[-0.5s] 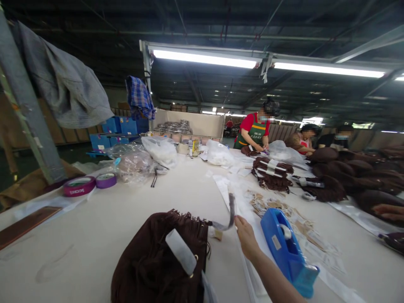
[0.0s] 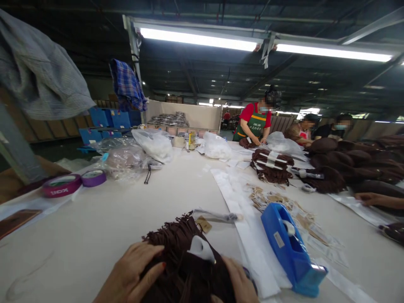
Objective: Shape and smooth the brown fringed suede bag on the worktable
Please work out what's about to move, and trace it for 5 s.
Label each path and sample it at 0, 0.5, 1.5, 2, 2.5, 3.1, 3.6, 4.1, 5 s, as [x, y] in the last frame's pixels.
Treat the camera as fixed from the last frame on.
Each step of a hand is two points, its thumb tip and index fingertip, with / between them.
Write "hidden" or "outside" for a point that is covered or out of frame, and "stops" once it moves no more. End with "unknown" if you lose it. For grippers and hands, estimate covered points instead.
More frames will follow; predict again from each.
brown fringed suede bag: [183, 268] [178, 279] [182, 274] [177, 286] [178, 279] [177, 245] [182, 246] [184, 246] [182, 255]
left hand: [160, 277]/[163, 260] [156, 300]/[164, 259] outside/[174, 302] unknown
right hand: [220, 287]/[222, 256] [188, 247]/[180, 231] [246, 274]/[247, 258] [227, 264]/[226, 247] outside/[212, 289] [207, 241]/[213, 246] [211, 244]/[210, 246] [214, 257]/[214, 247] [214, 258]/[209, 241]

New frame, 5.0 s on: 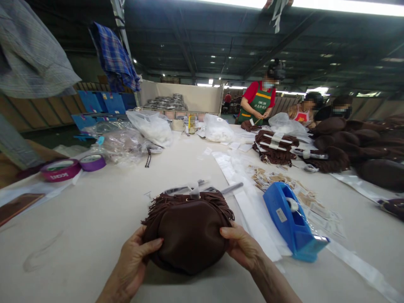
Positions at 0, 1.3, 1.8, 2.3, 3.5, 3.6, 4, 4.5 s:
left hand: [166, 238]/[159, 225] [158, 250]/[152, 248] [157, 249]/[154, 242] [152, 255]/[153, 246] [178, 257]/[184, 251] stops
right hand: [220, 233]/[214, 218] [215, 242]/[223, 241] [218, 239]/[226, 240] [217, 244]/[222, 239] [225, 231]/[227, 234] [226, 233]/[225, 230] [228, 240]/[228, 247] [227, 236]/[221, 238]

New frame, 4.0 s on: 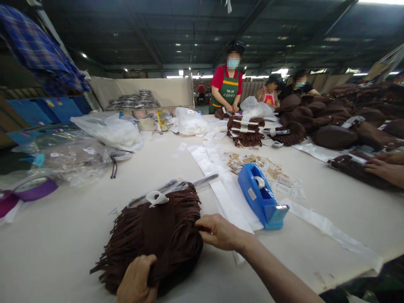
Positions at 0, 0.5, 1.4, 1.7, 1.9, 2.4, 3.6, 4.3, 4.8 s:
brown fringed suede bag: [156, 239] [156, 238] [156, 237] [156, 237] [157, 237] [156, 238] [159, 238] [167, 232] [163, 236]
left hand: [152, 268]/[155, 260] [151, 270]/[156, 261] [152, 270]/[157, 261] [152, 269]/[157, 261] [152, 269]/[157, 260] [152, 270]/[158, 258] [147, 275]/[159, 260] [153, 258]/[162, 248] [120, 259]/[122, 253]
right hand: [201, 234]/[201, 241] [201, 230]/[196, 234] [212, 262]/[217, 274] [200, 245]/[192, 234] [201, 242]/[196, 236] [205, 245]/[199, 242] [208, 247]/[197, 247] [207, 239]/[202, 230] unknown

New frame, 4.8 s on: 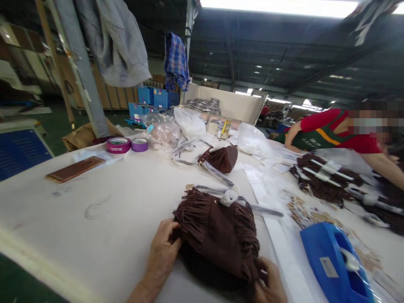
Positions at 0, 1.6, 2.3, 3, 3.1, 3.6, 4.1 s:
left hand: [181, 232]/[181, 227] [166, 253]/[175, 241] [175, 243]/[176, 243] [212, 258]/[231, 250] [211, 259]/[231, 252] [216, 269]/[240, 267] [211, 265]/[219, 249]

